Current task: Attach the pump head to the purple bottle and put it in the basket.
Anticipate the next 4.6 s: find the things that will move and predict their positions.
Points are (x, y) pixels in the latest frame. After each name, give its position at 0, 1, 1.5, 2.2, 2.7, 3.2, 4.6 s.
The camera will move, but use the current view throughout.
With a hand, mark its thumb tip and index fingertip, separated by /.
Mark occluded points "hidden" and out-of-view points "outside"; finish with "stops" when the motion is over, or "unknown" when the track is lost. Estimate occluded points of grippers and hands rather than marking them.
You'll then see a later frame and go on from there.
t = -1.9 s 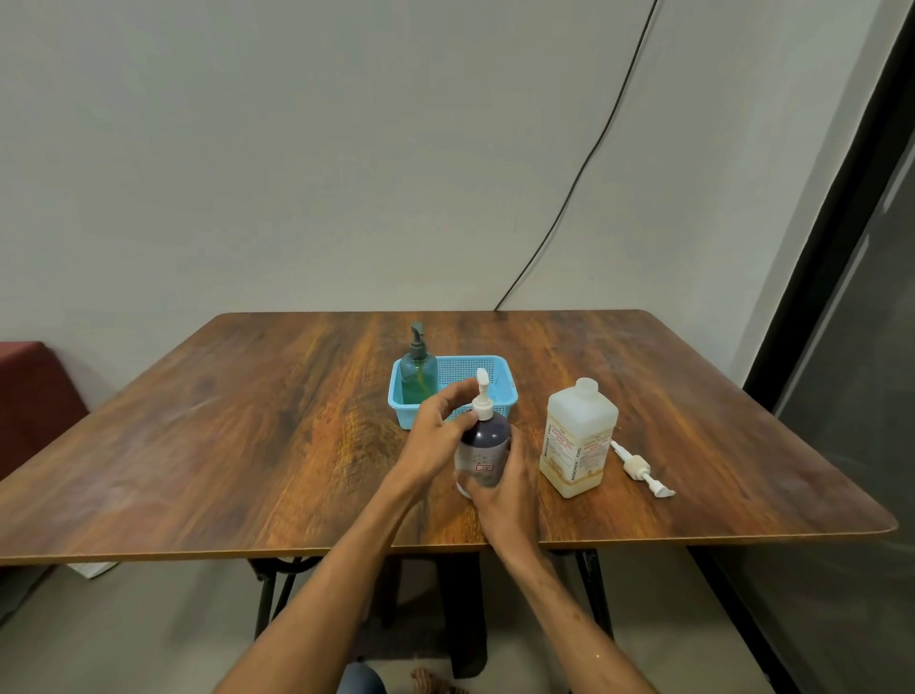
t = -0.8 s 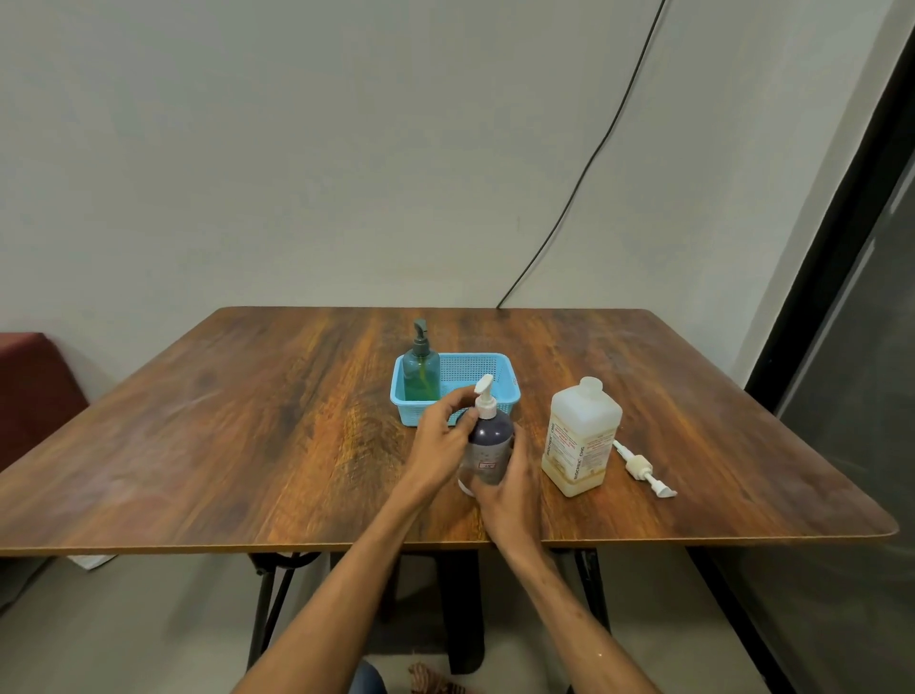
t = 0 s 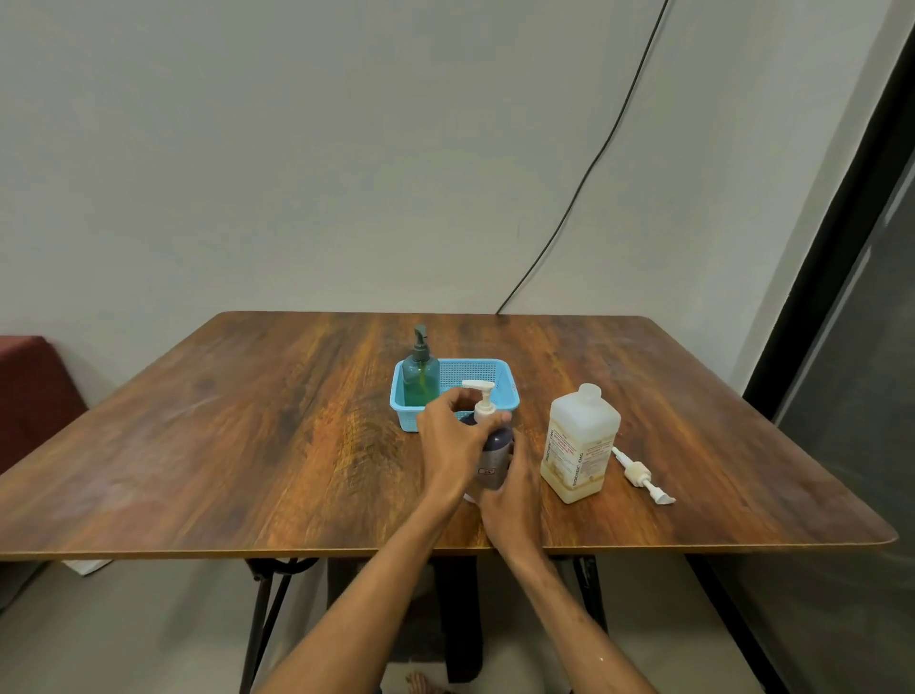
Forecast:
purple bottle with floral label: (492, 455) (492, 456) (493, 453) (481, 389) (482, 364) (481, 380) (480, 382)
small white pump head: (485, 398) (486, 397) (486, 396) (487, 329) (487, 316) (483, 338) (482, 335)
left hand: (503, 409)/(481, 396) (498, 414)/(496, 391) (498, 418)/(487, 391) (428, 354)/(419, 340) (413, 350)/(411, 340) (410, 359)/(408, 349) (387, 391)/(390, 381)
right hand: (458, 474)/(500, 425) (457, 472)/(498, 428) (456, 470)/(499, 428) (450, 403)/(497, 366) (457, 379)/(496, 347) (457, 394)/(497, 361) (505, 394)/(507, 389)

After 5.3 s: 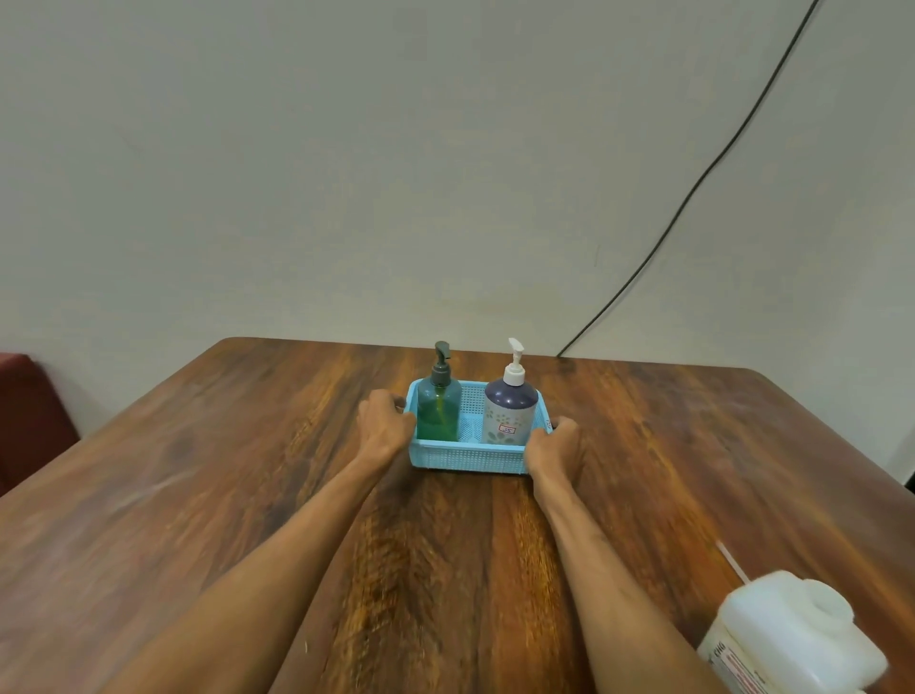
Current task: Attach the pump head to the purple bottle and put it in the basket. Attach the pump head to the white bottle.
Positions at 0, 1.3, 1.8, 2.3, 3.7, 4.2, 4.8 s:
square white bottle: (789, 644) (789, 644) (789, 644) (789, 644) (681, 650) (677, 652) (671, 654)
white pump head with cream collar and tube: (735, 564) (735, 564) (735, 564) (735, 564) (778, 415) (651, 439) (627, 456)
left hand: (401, 419)/(400, 409) (444, 454)/(430, 415) outside/(653, 623) outside/(699, 582) outside/(650, 582) outside/(645, 583) outside/(641, 584)
right hand: (542, 433)/(540, 429) (565, 484)/(579, 445) outside outside/(897, 691) outside (796, 628)/(833, 594) (685, 609)/(729, 586)

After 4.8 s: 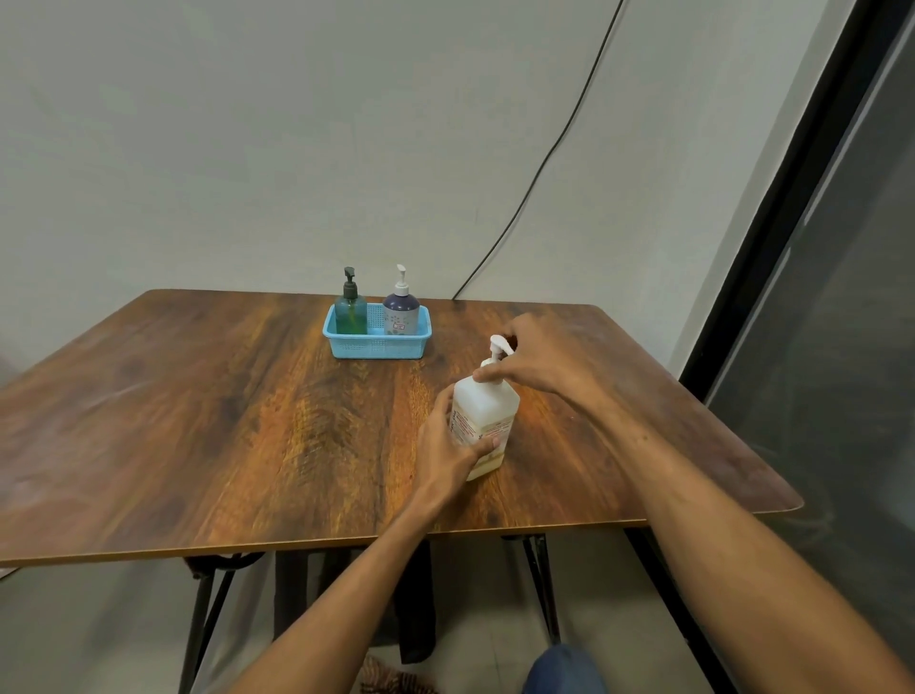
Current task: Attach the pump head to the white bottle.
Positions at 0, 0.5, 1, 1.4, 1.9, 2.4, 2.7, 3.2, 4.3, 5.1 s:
square white bottle: (483, 424) (479, 423) (479, 424) (478, 423) (476, 424) (478, 424) (478, 423) (477, 425) (480, 425) (481, 360)
white pump head with cream collar and tube: (495, 359) (487, 358) (487, 357) (486, 358) (485, 358) (486, 360) (486, 359) (486, 359) (487, 360) (486, 313)
left hand: (501, 438)/(466, 386) (496, 436)/(463, 387) (496, 437)/(462, 386) (496, 438)/(462, 386) (494, 439)/(460, 388) (495, 439)/(463, 386) (494, 439)/(463, 388) (496, 439)/(462, 387) (495, 443)/(466, 391) (478, 371)/(464, 328)
right hand: (476, 378)/(499, 368) (470, 382)/(490, 360) (467, 378)/(486, 350) (469, 378)/(484, 352) (465, 381)/(485, 356) (460, 383)/(489, 362) (467, 383)/(483, 361) (458, 379)/(486, 360) (470, 383)/(484, 355) (478, 379)/(486, 329)

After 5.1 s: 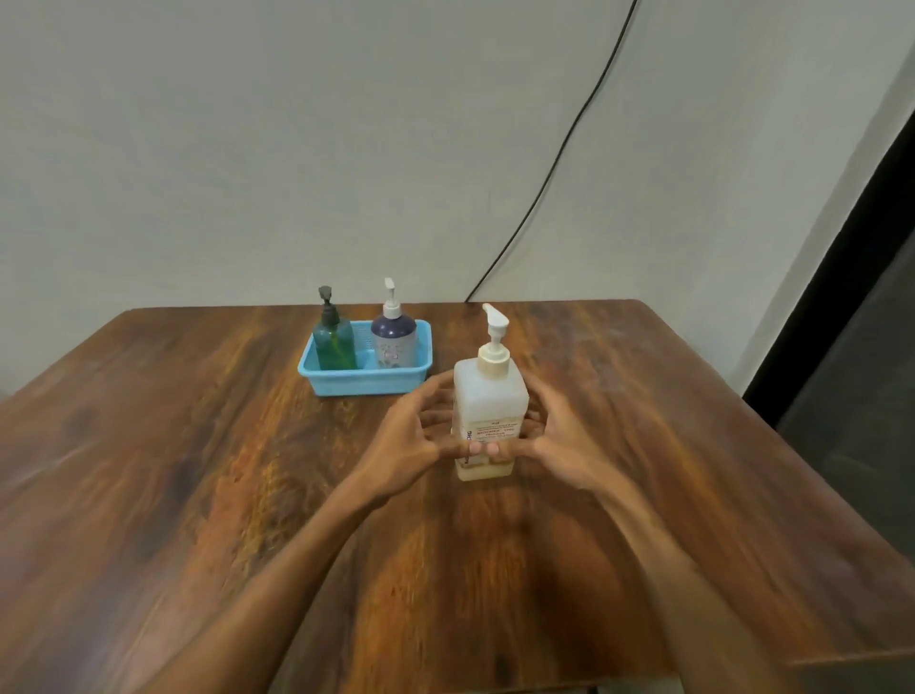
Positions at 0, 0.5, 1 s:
square white bottle: (489, 415) (570, 261) (608, 273)
white pump head with cream collar and tube: (495, 348) (574, 217) (613, 243)
left hand: (482, 443)/(464, 375) (571, 282)/(552, 239) (606, 294)/(594, 261)
right hand: (483, 449)/(494, 374) (562, 286)/(571, 237) (606, 278)/(616, 254)

